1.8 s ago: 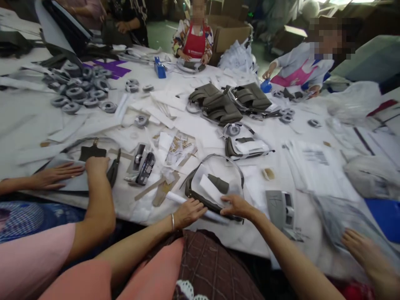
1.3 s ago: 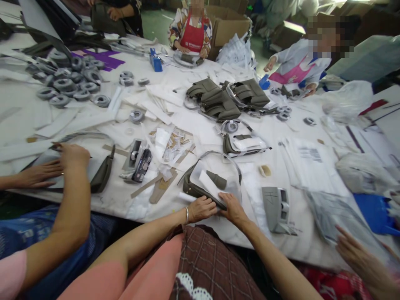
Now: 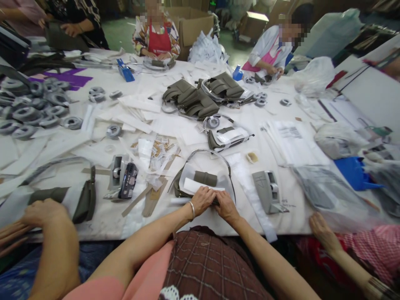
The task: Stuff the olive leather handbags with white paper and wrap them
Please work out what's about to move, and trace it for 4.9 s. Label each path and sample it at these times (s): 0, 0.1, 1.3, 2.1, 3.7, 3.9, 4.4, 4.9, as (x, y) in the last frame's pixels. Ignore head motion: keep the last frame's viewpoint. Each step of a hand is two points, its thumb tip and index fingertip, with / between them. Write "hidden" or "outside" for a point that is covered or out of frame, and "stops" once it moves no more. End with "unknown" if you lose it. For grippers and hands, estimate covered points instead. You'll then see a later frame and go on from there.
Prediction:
olive handbag with white wrapping: (201, 183) (202, 185) (201, 182) (197, 182) (188, 177) (199, 181) (198, 177) (195, 174)
white foam roll: (196, 201) (197, 202) (195, 200) (189, 196) (173, 193) (202, 194) (194, 189) (194, 185)
left hand: (212, 198)/(213, 196) (212, 199)/(216, 194) (211, 199)/(217, 193) (209, 196)/(212, 191) (145, 190)/(157, 180) (206, 192)/(210, 184) (196, 189)/(205, 177) (199, 185)/(204, 174)
right hand: (217, 203)/(212, 195) (220, 205)/(216, 198) (221, 194)/(220, 194) (214, 192)/(212, 196) unknown

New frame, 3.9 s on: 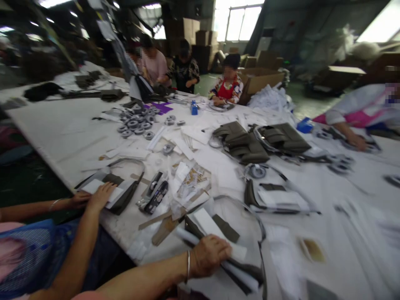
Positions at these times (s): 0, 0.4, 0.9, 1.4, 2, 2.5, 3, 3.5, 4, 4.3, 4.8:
olive handbag with white wrapping: (220, 239) (220, 234) (218, 227) (221, 219) (221, 216) (222, 215) (221, 221) (220, 236) stops
white foam roll: (217, 260) (210, 246) (212, 241) (214, 225) (213, 222) (211, 220) (213, 226) (213, 256) (210, 255) stops
left hand: (224, 261)/(232, 253) (213, 248)/(229, 241) (218, 246)/(229, 235) (220, 234)/(225, 217) (220, 229)/(222, 212) (219, 228)/(220, 211) (219, 233)/(223, 217) (222, 260)/(232, 257) (224, 263)/(231, 260) (226, 270)/(231, 266) (226, 268)/(230, 265)
right hand: (281, 292)/(284, 283) outside (242, 270)/(242, 273) (243, 261)/(247, 252) (240, 250)/(238, 241) (241, 260)/(245, 262) (249, 230)/(246, 233) (232, 285)/(234, 280) outside (241, 241)/(240, 246) (238, 224)/(242, 228)

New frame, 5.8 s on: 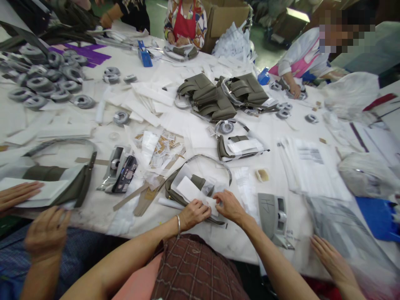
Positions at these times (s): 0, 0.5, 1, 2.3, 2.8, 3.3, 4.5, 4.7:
olive handbag with white wrapping: (196, 193) (195, 192) (198, 188) (199, 182) (196, 179) (197, 183) (202, 185) (202, 186)
white foam roll: (189, 209) (189, 209) (192, 204) (192, 192) (191, 189) (194, 197) (193, 203) (193, 204)
left hand: (207, 212)/(210, 209) (206, 214)/(208, 212) (208, 205)/(211, 202) (194, 193)/(205, 184) (193, 190)/(204, 179) (201, 197)/(212, 190) (208, 208)/(218, 203) (206, 213)/(217, 209)
right hand: (219, 205)/(214, 198) (209, 206)/(203, 206) (230, 196)/(228, 196) unknown

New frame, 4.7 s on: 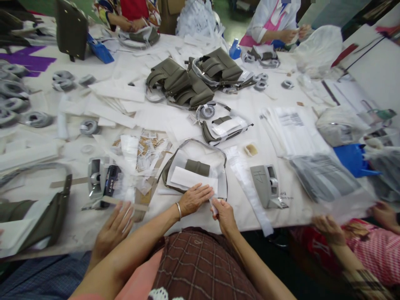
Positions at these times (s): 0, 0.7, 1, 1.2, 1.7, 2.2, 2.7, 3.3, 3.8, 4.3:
right hand: (214, 197)/(214, 204) (213, 206)/(215, 187) (220, 207)/(210, 190) (217, 197)/(210, 196) (213, 207)/(212, 210) (212, 183)/(214, 188) (214, 183)/(215, 184) (293, 190)/(293, 192) (279, 194)/(276, 196) (288, 208)/(288, 214)

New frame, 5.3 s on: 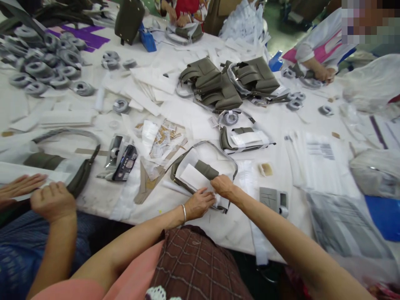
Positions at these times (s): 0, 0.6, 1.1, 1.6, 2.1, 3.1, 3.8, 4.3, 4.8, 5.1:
olive handbag with white wrapping: (201, 178) (200, 179) (201, 180) (200, 180) (207, 188) stops
white foam roll: (191, 195) (192, 197) (191, 197) (191, 197) (194, 206) (194, 202) (196, 203) hidden hidden hidden
left hand: (210, 206)/(217, 202) (210, 205)/(217, 202) (209, 205)/(216, 202) (189, 180)/(192, 173) (181, 199)/(181, 180) (187, 194)/(180, 172) (184, 201)/(175, 176) (187, 196)/(184, 193) (190, 197)/(188, 191) (191, 189)/(189, 185)
right hand: (211, 188)/(211, 186) (225, 184)/(224, 187) (226, 179)/(224, 179) (208, 187)/(208, 186) (189, 202)/(189, 184) (193, 197)/(192, 181) (192, 197)/(191, 183) (188, 205)/(189, 185) (192, 199)/(192, 184) (191, 195)/(198, 181)

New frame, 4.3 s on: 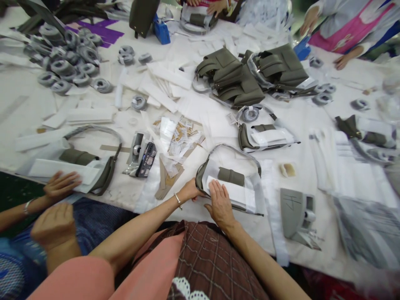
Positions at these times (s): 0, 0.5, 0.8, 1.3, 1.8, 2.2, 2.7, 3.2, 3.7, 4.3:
olive handbag with white wrapping: (229, 187) (229, 186) (232, 186) (237, 182) (235, 182) (227, 183) stops
white foam roll: hidden hidden hidden (229, 191) (229, 193) (222, 197) (219, 199) stops
left hand: (207, 193)/(203, 190) (210, 194)/(207, 188) (212, 187)/(209, 183) (217, 184)/(216, 163) (214, 179)/(225, 174) (199, 181)/(209, 180) (196, 184)/(207, 184) (196, 185)/(205, 184) stops
right hand: (207, 201)/(209, 182) (212, 196)/(212, 182) (212, 193)/(219, 178) (223, 186)/(225, 174) (218, 188)/(219, 179) (270, 203)/(274, 195) (299, 232)/(301, 228) (312, 228)/(306, 227) (273, 212)/(271, 207) (278, 189)/(277, 184)

